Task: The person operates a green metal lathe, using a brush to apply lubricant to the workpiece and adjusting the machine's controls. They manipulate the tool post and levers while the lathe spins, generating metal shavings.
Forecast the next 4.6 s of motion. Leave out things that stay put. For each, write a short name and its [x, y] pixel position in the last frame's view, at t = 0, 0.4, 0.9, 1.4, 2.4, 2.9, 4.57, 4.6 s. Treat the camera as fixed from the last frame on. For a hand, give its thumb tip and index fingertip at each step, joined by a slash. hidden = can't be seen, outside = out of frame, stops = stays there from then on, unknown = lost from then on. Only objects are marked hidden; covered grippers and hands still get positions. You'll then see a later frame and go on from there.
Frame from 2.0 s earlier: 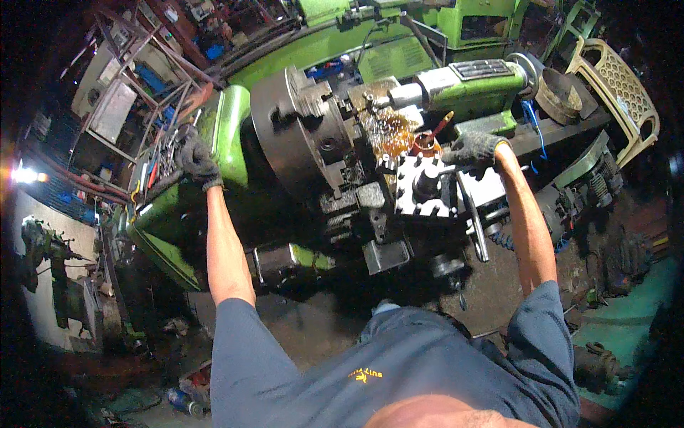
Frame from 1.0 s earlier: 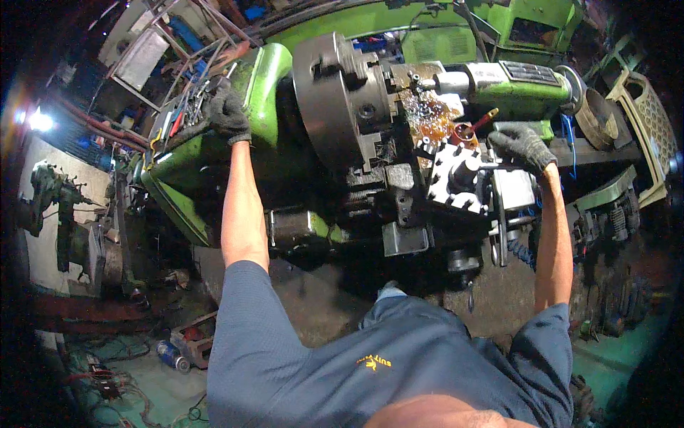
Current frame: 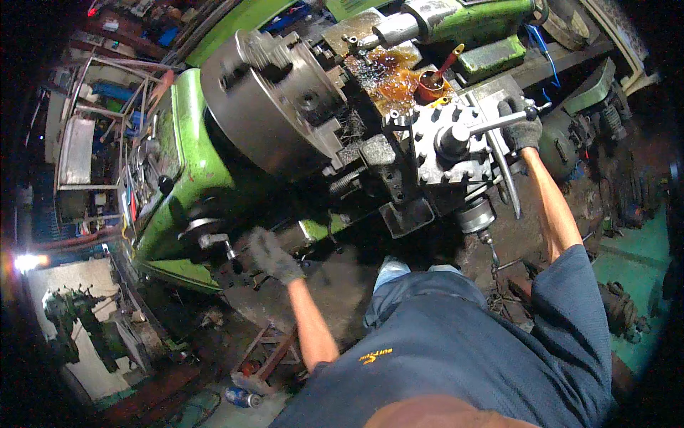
left hand: [266, 233]/[260, 229] [327, 246]/[337, 246] [328, 227]/[329, 233] stops

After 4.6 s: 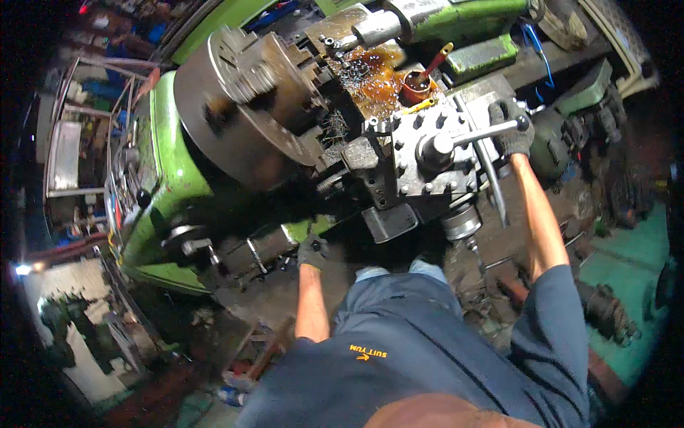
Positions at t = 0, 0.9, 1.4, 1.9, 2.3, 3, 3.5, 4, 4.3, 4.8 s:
bent metal control lever with black knob: [310, 232] [310, 231] [310, 230] [311, 230] [310, 231] [311, 231] [315, 235] [331, 240] stops
left hand: [314, 233]/[315, 240] [310, 232]/[313, 238] [311, 232]/[313, 238] [311, 232]/[314, 237] [311, 232]/[314, 237] [312, 232]/[314, 237] [328, 242]/[328, 246] [349, 249]/[348, 255] [334, 264]/[324, 261] [180, 162]/[178, 150]

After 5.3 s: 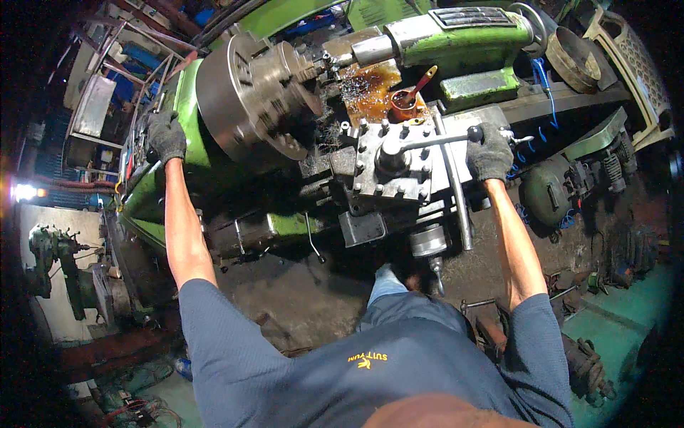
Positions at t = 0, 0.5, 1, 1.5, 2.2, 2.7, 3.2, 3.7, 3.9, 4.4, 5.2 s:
left hand: [172, 121]/[173, 114] [173, 119]/[174, 114] [175, 117]/[176, 114] [177, 113]/[175, 109] [172, 114]/[169, 107] [173, 115]/[169, 110] [173, 113]/[170, 108] [172, 113]/[169, 108] [157, 106]/[154, 101] [186, 111]/[187, 112] [183, 117]/[185, 115]
right hand: [473, 132]/[479, 133] [473, 132]/[478, 134] [475, 131]/[483, 128] [482, 129]/[494, 129] [482, 126]/[495, 123] [484, 126]/[496, 122] [483, 126]/[495, 122] [484, 125]/[496, 123] [485, 128]/[497, 128] [487, 129]/[499, 135] [481, 128]/[490, 131]

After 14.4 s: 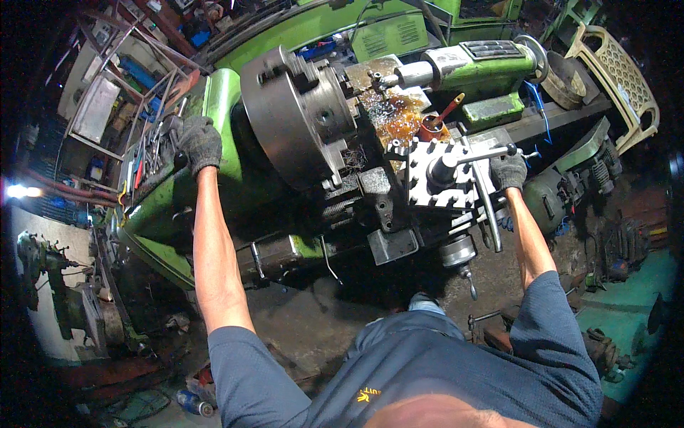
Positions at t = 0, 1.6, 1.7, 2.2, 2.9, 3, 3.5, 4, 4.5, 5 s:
left hand: [210, 124]/[210, 122] [210, 122]/[211, 121] [212, 122]/[211, 121] [210, 124]/[209, 122] [206, 137]/[199, 131] [210, 131]/[201, 126] [208, 133]/[200, 127] [201, 141]/[194, 129] [201, 145]/[195, 128] [198, 147]/[191, 131]
right hand: [496, 150]/[504, 153] [496, 150]/[503, 153] [496, 150]/[503, 153] [496, 151]/[501, 150] [534, 106]/[534, 106] [546, 87]/[549, 86] [541, 49]/[548, 53] [545, 53]/[550, 50] stops

